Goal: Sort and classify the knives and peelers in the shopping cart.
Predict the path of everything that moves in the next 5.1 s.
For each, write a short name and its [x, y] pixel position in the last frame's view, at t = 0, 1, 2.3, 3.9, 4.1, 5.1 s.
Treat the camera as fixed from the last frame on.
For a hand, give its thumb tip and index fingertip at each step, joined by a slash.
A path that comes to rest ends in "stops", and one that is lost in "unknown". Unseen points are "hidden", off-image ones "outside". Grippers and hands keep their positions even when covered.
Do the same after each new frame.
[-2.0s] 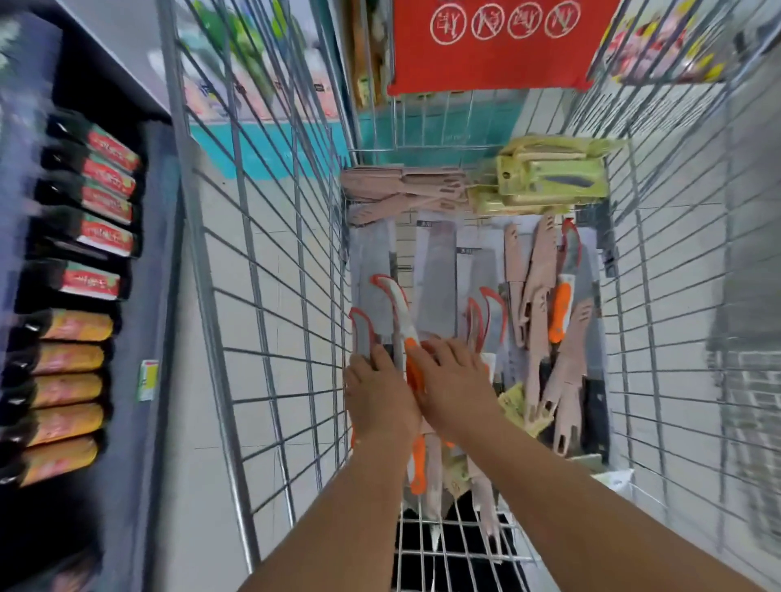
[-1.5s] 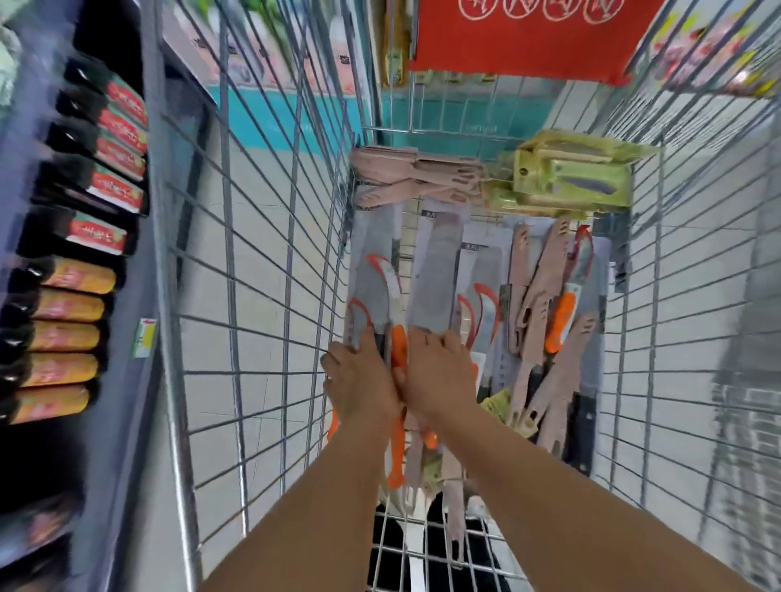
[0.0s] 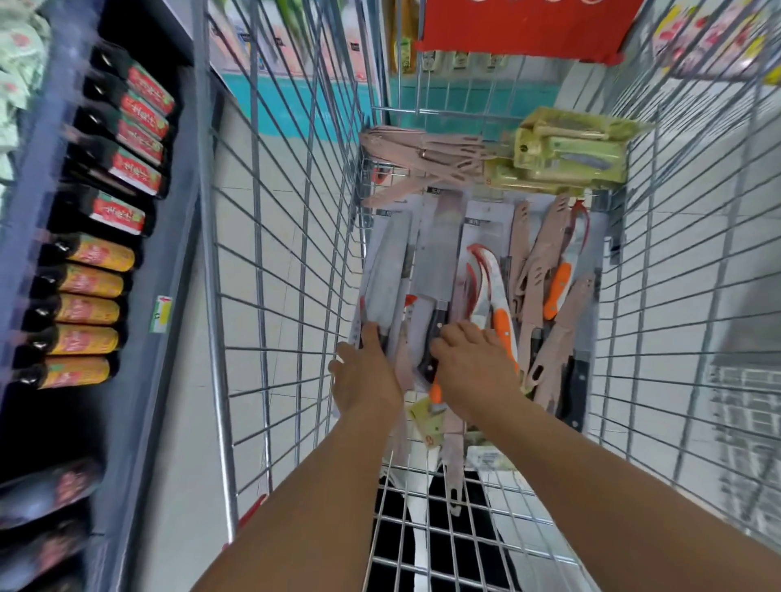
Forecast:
packaged black-handled chef knife: [384, 293] [375, 293] [365, 303] stops
orange-handled curved knife: [498, 305] [506, 278] [506, 278] [506, 278] [506, 278] [507, 260]
pink sheathed knife: [403, 385] [393, 382] [510, 258] hidden [388, 74] hidden
bunch of pink sheathed knives: [537, 269] [537, 269] [537, 269] [537, 269] [537, 269] [539, 243]
left hand: [381, 381]/[370, 324] [373, 367]/[368, 315] [462, 301]/[457, 309] unknown
right hand: [439, 375]/[436, 348] [430, 384]/[418, 362] [557, 348]/[570, 332] [450, 184]/[421, 134] [441, 183]/[416, 133] [519, 318]/[534, 280]

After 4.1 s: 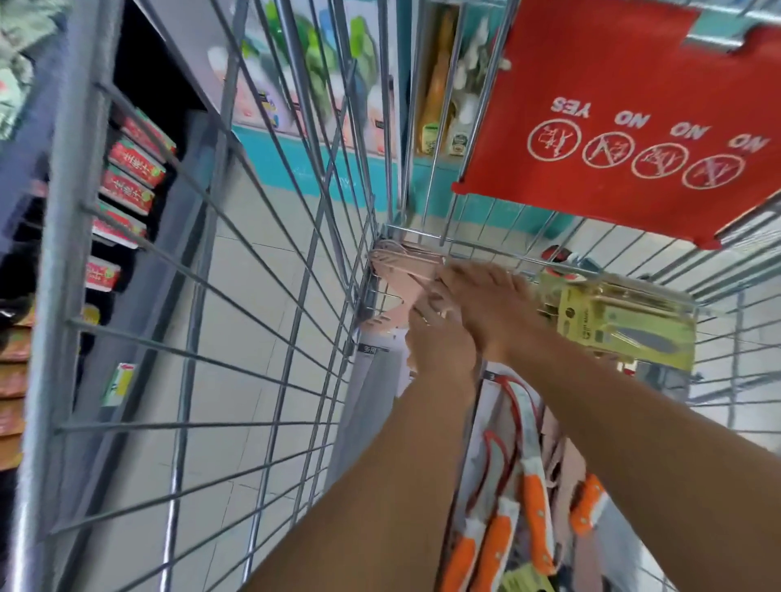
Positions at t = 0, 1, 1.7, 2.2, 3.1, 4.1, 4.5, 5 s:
orange-handled curved knife: [532, 470] [531, 457] [532, 423] [505, 488] stops
orange-handled curved knife: [508, 503] hidden [507, 438] [482, 509] stops
orange-handled curved knife: [476, 525] hidden [480, 459] [455, 537] stops
bunch of pink sheathed knives: [561, 470] [580, 442] [577, 443] [584, 429] [576, 434] [479, 375] [421, 278] [419, 283]
left hand: [438, 305]/[436, 294] [518, 543]/[551, 487] [532, 501]/[547, 462] [557, 445]/[553, 418] [545, 475]/[536, 466] [500, 406]/[510, 443] unknown
right hand: [461, 324]/[438, 262] [545, 539]/[567, 482] [580, 512]/[582, 491] [582, 469]/[574, 471] [584, 489]/[577, 498] [501, 405]/[486, 407] [461, 303]/[458, 281] [475, 319]/[455, 254]

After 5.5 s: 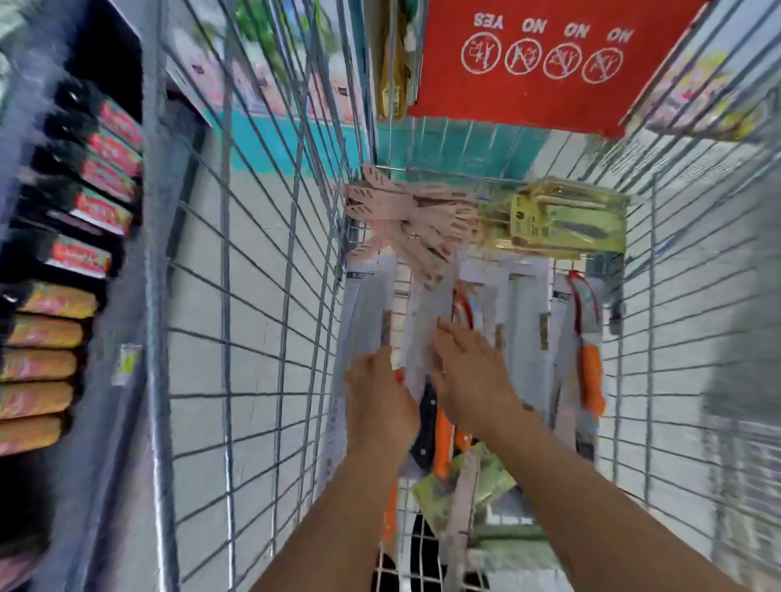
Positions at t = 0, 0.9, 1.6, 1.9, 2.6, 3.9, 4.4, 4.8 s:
packaged black-handled chef knife: [364, 330] [355, 369] [352, 372] [350, 370] [346, 382] [361, 385] stops
packaged black-handled cleaver: [427, 348] [427, 348] [427, 348] [427, 348] [427, 348] [428, 360] [414, 379] [382, 408]
orange-handled curved knife: [445, 398] [445, 398] [445, 398] [445, 398] [445, 398] [461, 402] [481, 434] [469, 451]
orange-handled curved knife: hidden [386, 425] [383, 395] [374, 408] [385, 416] [555, 406] stops
orange-handled curved knife: hidden hidden [365, 411] [367, 415] [371, 426] [588, 423] stops
left hand: [395, 378]/[389, 344] [382, 455]/[334, 407] [350, 486]/[325, 405] [357, 478]/[329, 407] [355, 479]/[334, 405] [404, 424]/[387, 410] [364, 442]/[377, 421] [334, 507]/[336, 456]
right hand: [437, 370]/[431, 325] [403, 447]/[400, 410] [348, 475]/[358, 407] [359, 453]/[377, 396] [377, 457]/[387, 425] [440, 435]/[442, 388] [465, 417]/[464, 380] [402, 447]/[402, 399]

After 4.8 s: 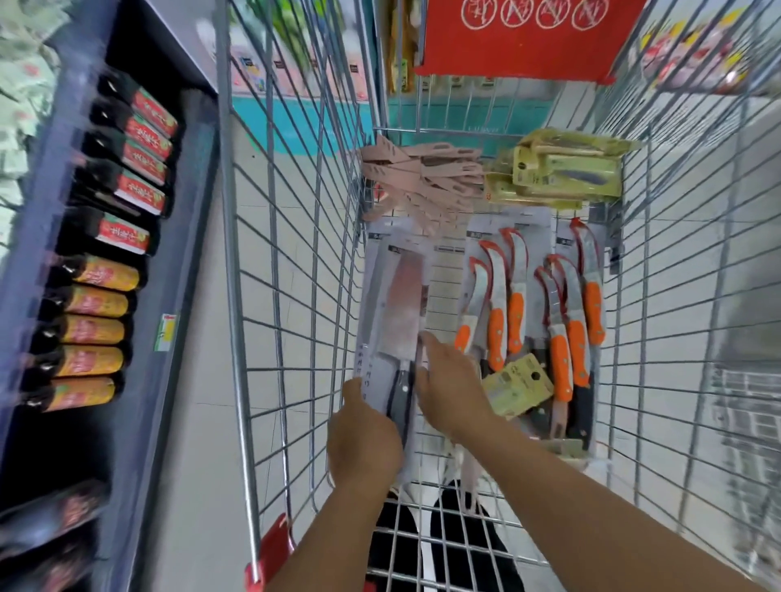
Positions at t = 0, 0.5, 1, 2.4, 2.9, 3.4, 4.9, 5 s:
packaged black-handled cleaver: [400, 336] [383, 321] [378, 317] stops
orange-handled curved knife: [556, 332] [556, 332] [556, 332] [556, 332] [518, 329] [525, 327] stops
pink sheathed knife: [470, 470] [470, 470] [483, 451] [467, 367] [493, 359] [488, 344] hidden hidden
pink sheathed knife: [559, 417] [559, 417] [559, 417] [559, 417] [559, 417] [607, 348] hidden hidden
yellow-green packaged peeler: [512, 388] [512, 388] [488, 419] [472, 406] [440, 346] stops
left hand: [362, 416]/[362, 379] [394, 413]/[372, 366] [474, 387]/[475, 339] [432, 381]/[434, 379] [446, 370]/[452, 368] [453, 359]/[462, 357] [424, 297]/[429, 257] [425, 300]/[429, 258]
right hand: [419, 370]/[418, 332] [395, 380]/[392, 337] [492, 367]/[490, 326] [497, 358]/[506, 311] [527, 363]/[533, 338] [573, 376]/[574, 371] [450, 186]/[417, 152] [461, 191]/[428, 147]

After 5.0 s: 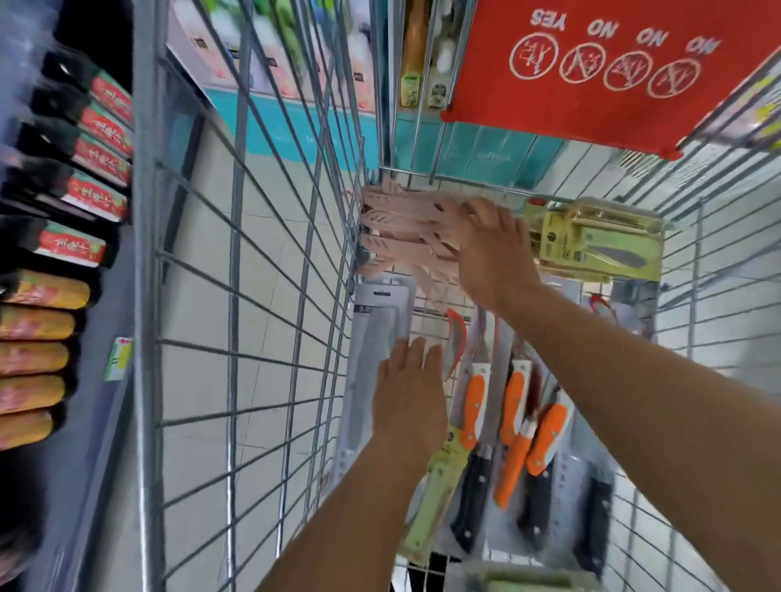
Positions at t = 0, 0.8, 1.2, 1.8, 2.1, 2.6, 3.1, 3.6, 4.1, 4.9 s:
yellow-green packaged peeler: [434, 494] [455, 479] [460, 513] [447, 556] [446, 540] [470, 529] [449, 506] [508, 395] [561, 307] [578, 297]
yellow-green packaged peeler: [525, 574] [525, 574] [491, 588] [505, 576] [519, 527] [493, 512] [474, 493] [523, 409] [586, 312] [598, 292]
yellow-green packaged peeler: outside outside outside outside outside outside [557, 581] [563, 439] [638, 318] [620, 301]
left hand: [426, 384]/[433, 331] [451, 514]/[436, 442] [438, 515]/[429, 444] [449, 505]/[429, 498] [430, 475]/[430, 477] [447, 467]/[444, 456] [421, 449]/[439, 458] [492, 397]/[499, 371] [563, 298]/[562, 314] [543, 329]/[536, 319]
right hand: [479, 258]/[445, 202] [507, 503]/[512, 463] [518, 560]/[497, 549] [543, 550]/[527, 550] [549, 494]/[543, 503] [538, 550]/[507, 529] [569, 490]/[564, 495] [571, 408]/[578, 411] [586, 340]/[566, 321] [587, 340]/[600, 274]

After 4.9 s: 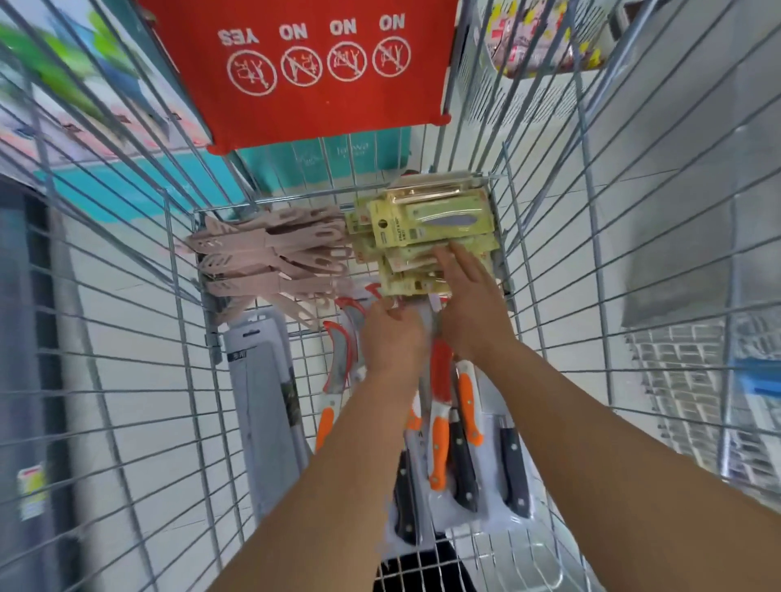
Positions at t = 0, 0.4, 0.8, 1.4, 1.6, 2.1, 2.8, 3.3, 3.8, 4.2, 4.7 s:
packaged black-handled kitchen knife: [405, 464] [405, 464] [388, 440] [384, 455] [404, 479] [311, 483] [270, 486] stops
packaged black-handled broad knife: [459, 427] [459, 427] [459, 427] [459, 427] [459, 427] [459, 427] [459, 427] [429, 428] [413, 429] [424, 426] [438, 467]
packaged black-handled slim knife: [506, 427] [506, 427] [506, 427] [506, 427] [506, 427] [506, 427] [506, 427] [506, 427] [486, 425] [485, 423] [504, 474]
orange-handled curved knife: [441, 409] [437, 442] [440, 521] stops
left hand: [402, 314]/[400, 304] [393, 433]/[379, 422] [401, 484]/[358, 434] [421, 513]/[369, 471] [437, 551]/[426, 518] [367, 563]/[291, 492] [340, 537]/[298, 473] [424, 521]/[431, 449] [413, 519]/[381, 465] [420, 484]/[386, 457] [413, 523]/[394, 451]
right hand: [450, 307]/[439, 243] [439, 400]/[426, 372] [404, 477]/[422, 412] [400, 452]/[400, 445] [390, 454]/[402, 443] [299, 506]/[324, 443] [347, 480]/[337, 423] [450, 482]/[437, 433] [468, 479]/[504, 421] [473, 480]/[507, 422] [487, 506]/[509, 457]

